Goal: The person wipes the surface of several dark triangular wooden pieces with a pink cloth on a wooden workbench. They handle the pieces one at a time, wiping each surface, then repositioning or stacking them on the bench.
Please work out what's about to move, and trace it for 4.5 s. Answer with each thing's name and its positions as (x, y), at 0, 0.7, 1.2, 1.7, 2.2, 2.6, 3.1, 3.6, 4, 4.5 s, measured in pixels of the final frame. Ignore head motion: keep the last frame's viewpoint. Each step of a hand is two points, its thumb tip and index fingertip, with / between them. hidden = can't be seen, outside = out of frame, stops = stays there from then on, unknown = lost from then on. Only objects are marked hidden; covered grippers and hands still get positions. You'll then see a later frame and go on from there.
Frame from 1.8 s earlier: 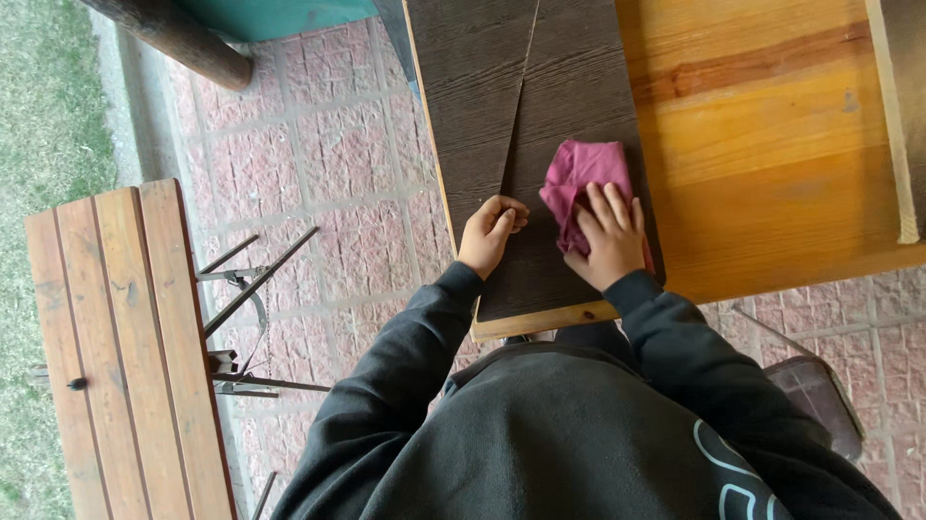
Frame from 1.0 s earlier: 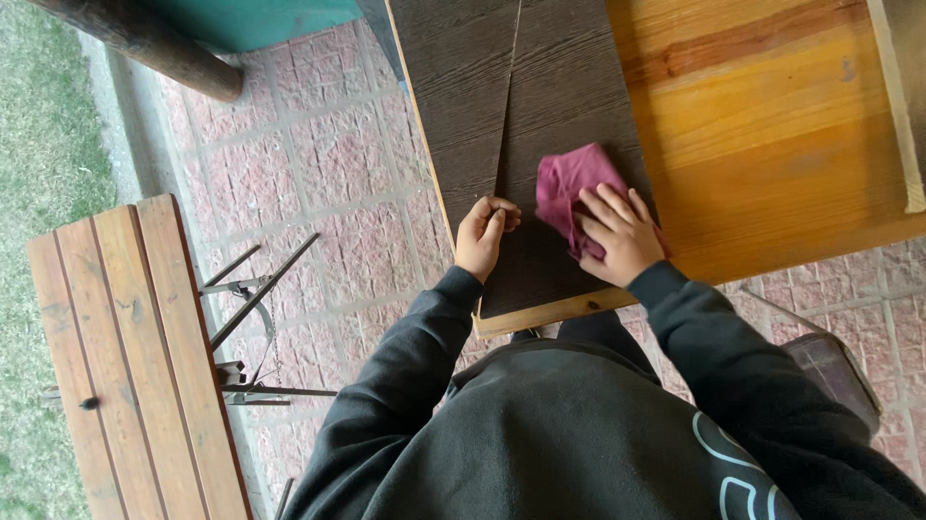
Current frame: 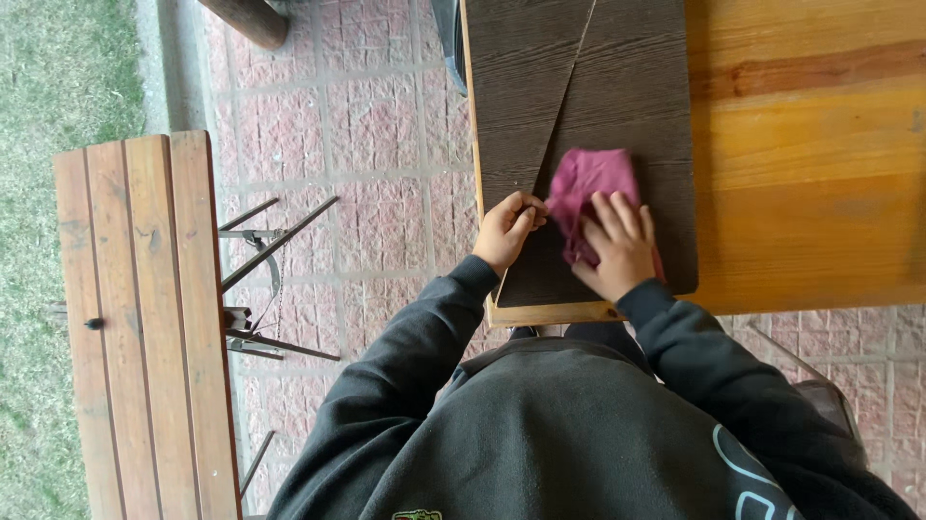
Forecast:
pink cloth: (595, 195) (586, 218) (565, 245) (586, 218) (600, 208) (604, 174) (597, 165) (601, 132) (612, 139) (690, 181)
dark triangular wooden piece: (615, 144) (617, 149) (614, 158) (617, 152) (617, 142) (619, 136) (621, 126) (620, 146) (613, 151) (605, 135)
left hand: (532, 209)/(544, 206) (525, 210)/(537, 209) (527, 210)/(539, 209) (527, 211)/(538, 208) (525, 211)/(537, 211) (524, 211)/(535, 208) (524, 207)/(533, 204) (522, 202)/(531, 196) (543, 191)/(552, 184) (646, 192)/(617, 164)
right hand: (583, 258)/(585, 215) (590, 277)/(582, 256) (572, 295)/(562, 270) (594, 268)/(584, 242) (610, 259)/(600, 234) (607, 224)/(600, 196) (611, 216)/(598, 187) (621, 185)/(602, 154) (641, 177)/(614, 159) (722, 169)/(698, 147)

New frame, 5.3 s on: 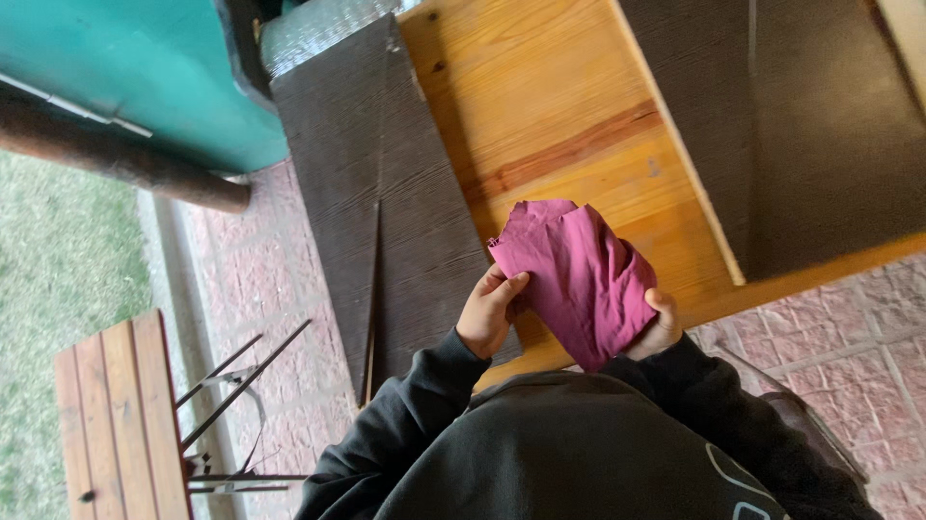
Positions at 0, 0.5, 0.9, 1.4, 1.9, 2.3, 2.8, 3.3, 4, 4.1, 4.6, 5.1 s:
pink cloth: (576, 277) (768, 196) (911, 143) outside outside outside stops
dark triangular wooden piece: (422, 253) (422, 253) (422, 253) (422, 253) (422, 253) (422, 253) (422, 253) (422, 253) (427, 252) (428, 253) (435, 250) (451, 246)
left hand: (524, 276)/(525, 269) (715, 192)/(711, 183) (877, 116)/(841, 82) outside outside (912, 60)/(905, 57) (724, 95)/(728, 92) (478, 237)/(480, 226) (434, 313)/(436, 287) (440, 317)/(441, 289) (465, 327)/(463, 292) (429, 331)/(415, 299)
right hand: (627, 261)/(609, 239) (907, 170)/(855, 155) outside outside outside outside (848, 105)/(846, 82) (579, 209)/(570, 196) (491, 278)/(498, 257) (487, 281)/(495, 260) (485, 276)/(498, 260) (521, 281)/(528, 257)

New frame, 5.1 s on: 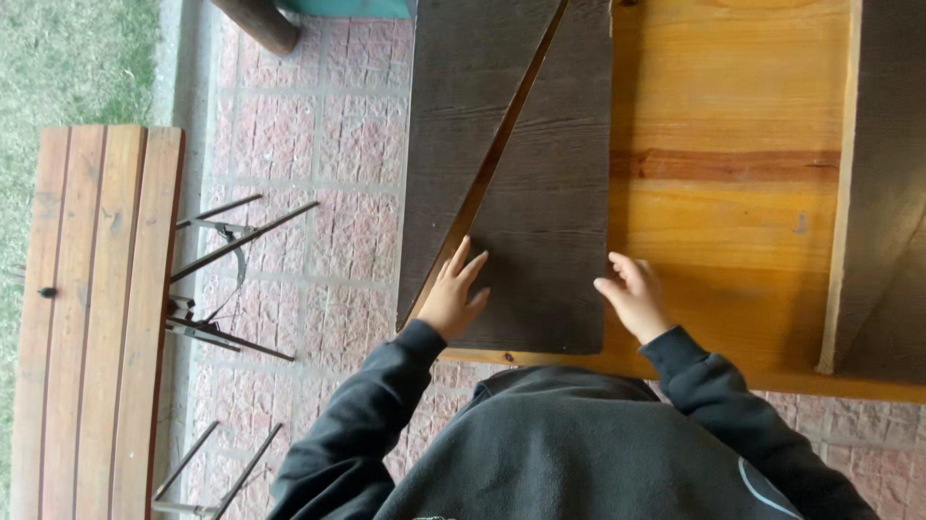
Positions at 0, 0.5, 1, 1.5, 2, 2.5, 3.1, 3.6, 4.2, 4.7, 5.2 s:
dark triangular wooden piece: (538, 209) (552, 213) (649, 207) (748, 211) (763, 217) (767, 211) (767, 212) (776, 205) (783, 205) stops
left hand: (487, 288)/(487, 251) (483, 287)/(495, 253) (558, 289)/(575, 248) (642, 276)/(651, 237) (665, 263)/(667, 236) (668, 262)/(672, 228) (649, 267)/(667, 234) (684, 273)/(680, 223) (823, 284)/(851, 282) outside outside
right hand: (599, 278)/(612, 255) (603, 286)/(621, 262) (694, 272)/(711, 266) (791, 277)/(812, 272) (818, 283)/(835, 275) (817, 287)/(831, 268) (821, 284)/(838, 261) (814, 285)/(833, 264) (915, 318)/(922, 303) outside outside

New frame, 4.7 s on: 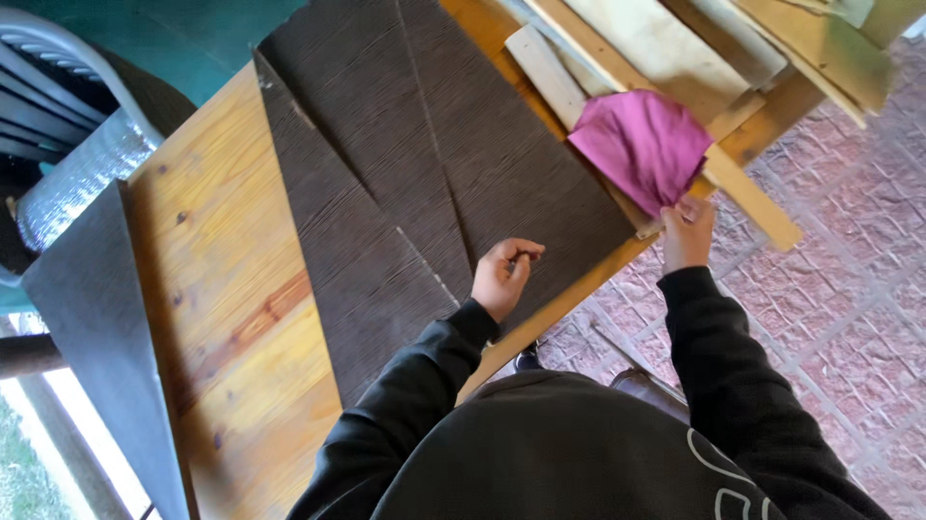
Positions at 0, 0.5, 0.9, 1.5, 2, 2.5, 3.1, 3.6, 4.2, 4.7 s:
pink cloth: (642, 146) (637, 153) (559, 191) (418, 273) (375, 346) (286, 417) (230, 422) (158, 351) (159, 334) (166, 346)
left hand: (522, 256)/(538, 249) (533, 260)/(548, 255) (506, 268)/(508, 230) (396, 312)/(397, 289) (356, 389)/(350, 369) (235, 487)/(224, 467) (189, 454)/(179, 432) (130, 384)/(119, 379) (135, 377)/(107, 368) (151, 389)/(123, 379)
right hand: (663, 207)/(676, 197) (657, 177)/(670, 157) (613, 203)/(605, 159) (454, 230)/(445, 208) (401, 312)/(361, 323) (315, 404)/(306, 395) (203, 447)/(204, 430) (139, 379)/(140, 359) (146, 353)/(146, 337) (156, 372)/(155, 355)

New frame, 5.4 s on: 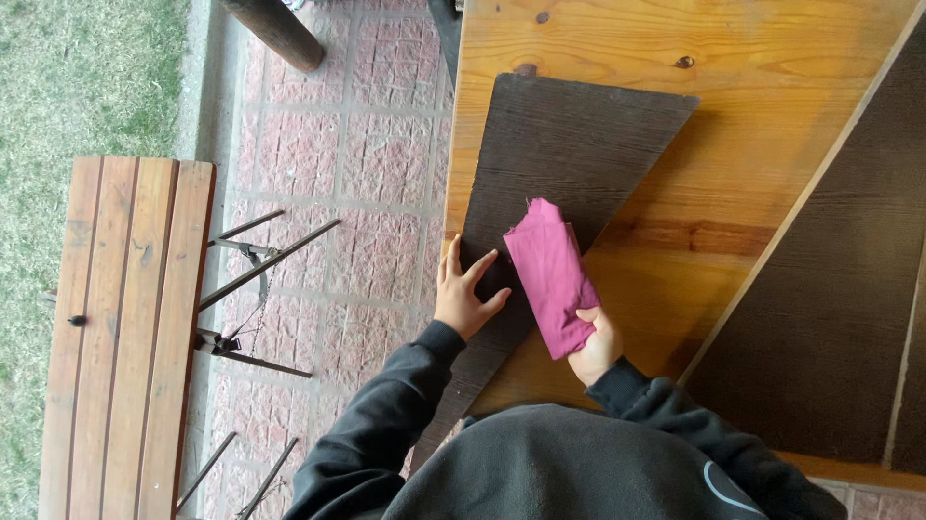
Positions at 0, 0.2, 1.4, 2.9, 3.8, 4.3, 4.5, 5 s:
pink cloth: (553, 277) (569, 276) (635, 107) (647, 103) (651, 97) (632, 102) (614, 110) (620, 109)
left hand: (510, 292)/(495, 250) (505, 282)/(494, 247) (559, 185)/(569, 144) (561, 185)/(576, 134) (570, 179)/(575, 134) stops
right hand: (580, 305)/(582, 281) (597, 304)/(600, 281) (594, 154)/(608, 102) (644, 143)/(622, 122) (642, 132)/(623, 116) (615, 137)/(597, 114) (601, 139)/(587, 114) (601, 143)/(587, 118)

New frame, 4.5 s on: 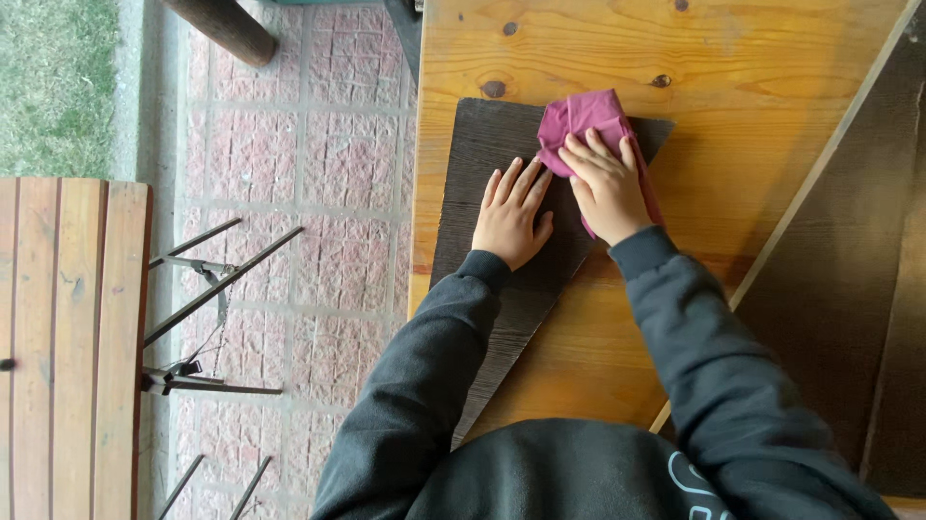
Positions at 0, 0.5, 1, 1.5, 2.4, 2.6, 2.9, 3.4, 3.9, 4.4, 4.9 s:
pink cloth: (590, 142) (597, 141) (599, 138) (592, 123) (557, 130) (519, 123) (521, 116) (501, 111) (494, 109) (501, 132) (527, 160)
left hand: (549, 218)/(550, 172) (549, 218)/(549, 171) (548, 217)/(549, 171) (515, 216)/(512, 176) (514, 218)/(506, 178) (514, 218)/(506, 181) (508, 214)/(503, 188) (501, 216)/(503, 189) (489, 208)/(496, 199) (492, 217)/(491, 205) (494, 250)/(499, 209)
right hand: (578, 171)/(562, 145) (577, 175)/(562, 149) (577, 170)/(564, 140) (565, 158)/(555, 125) (534, 173)/(519, 140) (508, 159)/(493, 125) (505, 157)/(486, 129) (490, 145)/(474, 118) (484, 143)/(461, 117) (494, 172)/(467, 146) (516, 221)/(496, 178)

